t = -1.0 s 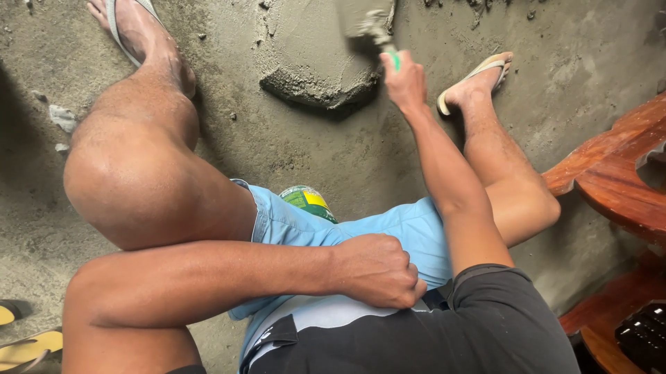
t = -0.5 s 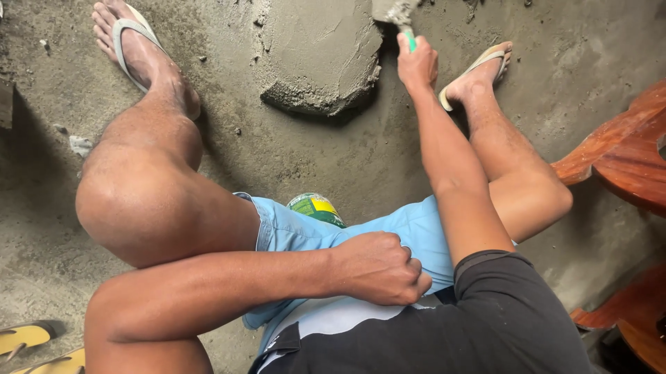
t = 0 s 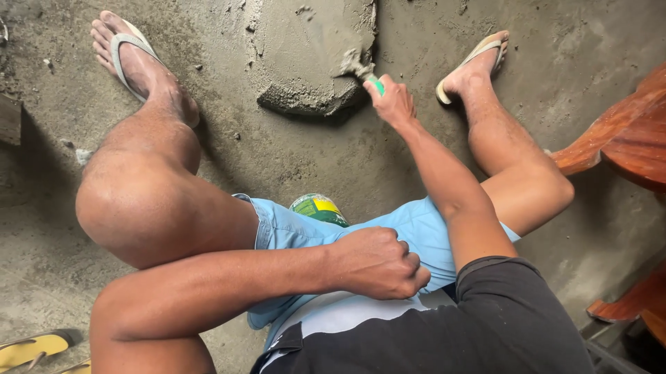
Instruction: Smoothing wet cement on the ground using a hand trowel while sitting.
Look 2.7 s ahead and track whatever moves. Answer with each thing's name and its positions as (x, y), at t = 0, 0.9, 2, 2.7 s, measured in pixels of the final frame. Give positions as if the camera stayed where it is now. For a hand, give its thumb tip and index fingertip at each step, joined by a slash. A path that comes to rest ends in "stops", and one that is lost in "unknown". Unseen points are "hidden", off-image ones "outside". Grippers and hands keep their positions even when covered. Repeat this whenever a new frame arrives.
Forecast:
hand trowel with green handle: (361, 71) (376, 138) (414, 72) (393, 27)
left hand: (409, 272)/(399, 272) (406, 270)/(395, 270) (414, 255)/(397, 255) (419, 254)/(393, 246)
right hand: (366, 84)/(379, 93) (380, 140)/(367, 157) (422, 70)/(410, 93) (397, 28)/(391, 55)

